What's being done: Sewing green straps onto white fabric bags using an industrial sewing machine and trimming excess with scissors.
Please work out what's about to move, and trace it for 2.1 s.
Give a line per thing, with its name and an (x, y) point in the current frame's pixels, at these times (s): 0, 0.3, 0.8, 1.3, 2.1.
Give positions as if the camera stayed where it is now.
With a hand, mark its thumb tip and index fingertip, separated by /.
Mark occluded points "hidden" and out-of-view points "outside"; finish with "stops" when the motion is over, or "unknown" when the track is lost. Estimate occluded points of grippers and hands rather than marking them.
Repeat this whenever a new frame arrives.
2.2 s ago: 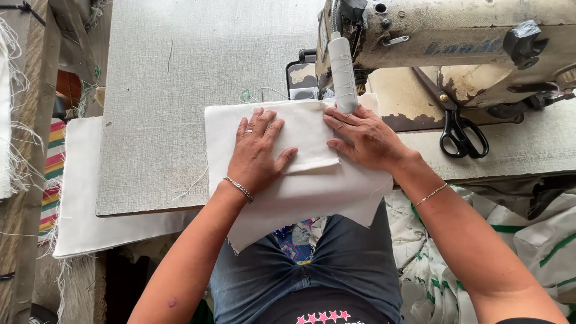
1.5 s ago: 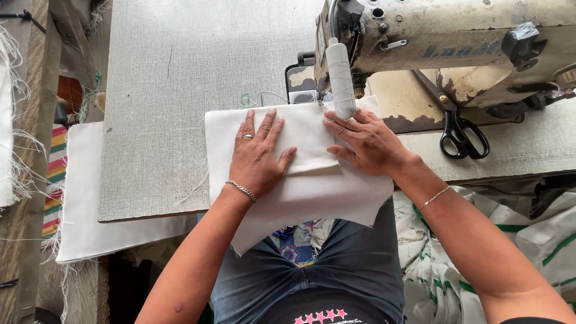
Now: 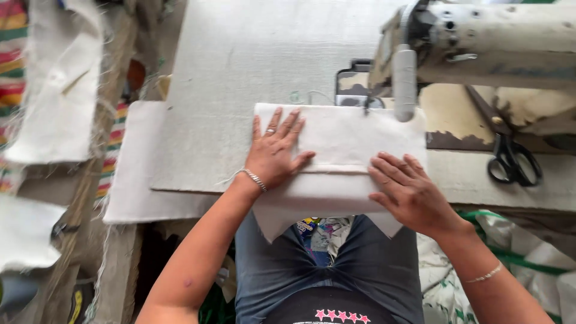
left hand: (315, 155)/(303, 121) (317, 180)/(315, 158) (312, 181)/(316, 162) (317, 149)/(315, 126) (319, 156)/(313, 125)
right hand: (370, 195)/(367, 169) (367, 202)/(368, 171) (369, 200)/(370, 170) (368, 181)/(362, 159) (371, 184)/(363, 167)

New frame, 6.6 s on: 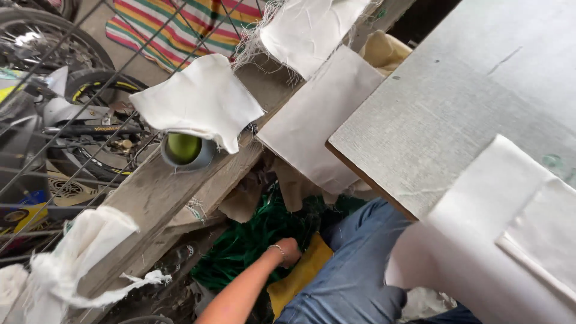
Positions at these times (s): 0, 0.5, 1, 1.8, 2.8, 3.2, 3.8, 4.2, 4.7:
left hand: (291, 256)/(300, 254) outside outside outside outside outside (333, 187)/(364, 178) outside outside

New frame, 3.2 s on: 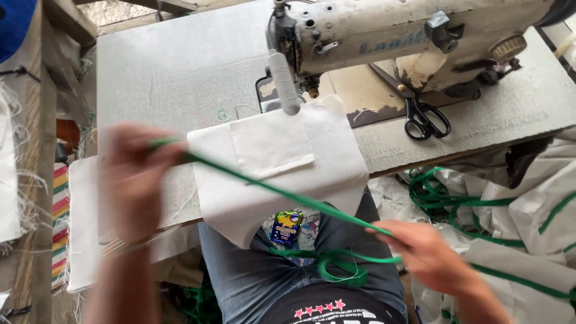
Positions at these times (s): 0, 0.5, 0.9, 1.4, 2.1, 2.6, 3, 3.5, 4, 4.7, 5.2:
long green strap: (301, 200) (261, 306) (361, 264) (430, 241) (324, 232) (322, 219) (329, 220) (332, 213) (324, 214) (317, 221) (319, 219)
left hand: (181, 148)/(161, 141) (58, 290)/(58, 267) (368, 287)/(343, 279) (323, 266)/(318, 248) (338, 253)/(336, 247) (298, 155)/(298, 150) (301, 139)/(301, 125) (305, 141)/(297, 118) (307, 147)/(297, 117) (303, 154)/(294, 126) (304, 152)/(294, 125)
right hand: (383, 241)/(369, 231) (497, 250)/(476, 237) (375, 264)/(394, 268) unknown

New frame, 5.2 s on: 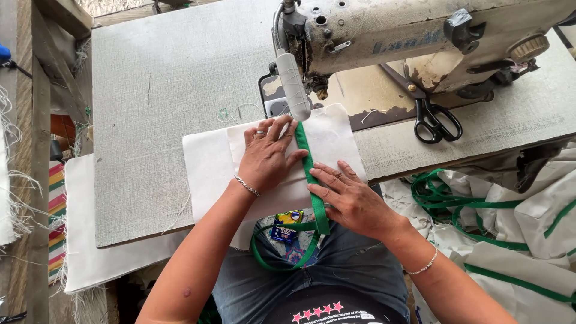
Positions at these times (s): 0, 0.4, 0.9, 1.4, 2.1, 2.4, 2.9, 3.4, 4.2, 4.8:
long green strap: (322, 223) (321, 223) (320, 221) (325, 219) (329, 215) (329, 213) (331, 210) (324, 208) (339, 217) (331, 221)
left hand: (306, 153)/(297, 124) (306, 151)/(296, 123) (306, 150)/(295, 123) (309, 148)/(297, 121) (312, 151)/(299, 124) (311, 152)/(299, 123) (311, 152)/(298, 122) (309, 150)/(298, 120) (303, 181)/(310, 166) (305, 193)/(311, 174)
right hand: (317, 210)/(305, 185) (315, 209)/(305, 184) (316, 207)/(305, 183) (319, 203)/(309, 179) (317, 197)/(309, 175) (320, 197)/(311, 175) (316, 200)/(311, 175) (311, 196)/(308, 173) (322, 203)/(322, 180) (323, 210)/(313, 193)

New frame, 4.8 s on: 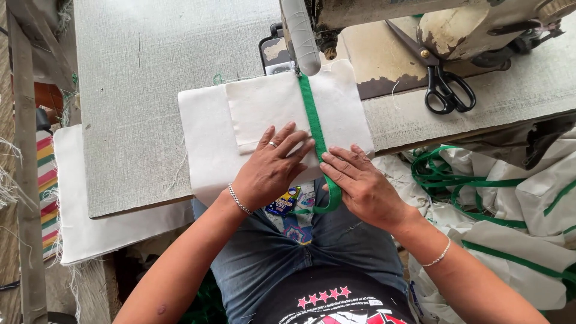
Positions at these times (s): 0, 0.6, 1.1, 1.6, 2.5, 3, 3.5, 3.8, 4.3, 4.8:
white fabric bag panel with pocket: (277, 140) (277, 128) (271, 108) (270, 114) (270, 115) (270, 103) (260, 59) (259, 54) (260, 39) (259, 46)
long green strap: (334, 193) (329, 181) (318, 156) (329, 189) (323, 184) (322, 161) (321, 145) (319, 146) (317, 137) (321, 168)
left hand: (307, 165)/(314, 145) (304, 167)/(312, 146) (294, 119)/(302, 98) (316, 183)/(317, 169) (312, 185)/(317, 180) (308, 192)/(316, 166) (295, 134)/(303, 115) (290, 132)/(301, 111) (269, 51)/(276, 49) (283, 41)/(293, 38)
right hand: (327, 182)/(317, 164) (331, 173)/(314, 156) (313, 128)/(302, 110) (333, 189)/(319, 174) (327, 179)/(317, 174) (328, 169)/(319, 165) (314, 113)/(315, 117) (312, 112)/(318, 116) (327, 135)/(318, 127) (318, 208)/(319, 207)

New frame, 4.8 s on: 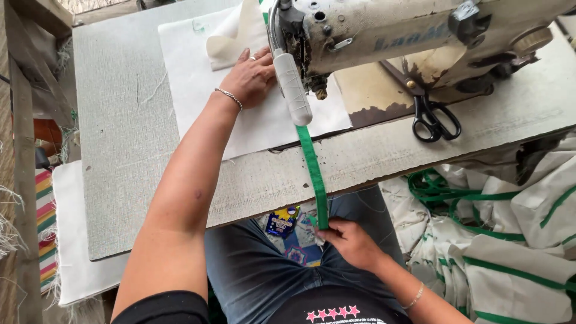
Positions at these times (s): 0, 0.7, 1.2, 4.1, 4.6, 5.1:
white fabric bag panel with pocket: (254, 79) (253, 77) (236, 98) (340, 152) (343, 155) (344, 145)
long green strap: (320, 193) (328, 197) (474, 158) (421, 111) (427, 119) (433, 112)
left hand: (276, 75)/(286, 70) (283, 73)/(289, 57) (274, 86)/(266, 68) (309, 157)/(299, 126) (304, 185)/(308, 160) (296, 181)/(309, 160)
right hand: (319, 234)/(320, 233) (337, 247)/(345, 258) (471, 158)/(472, 131) unknown

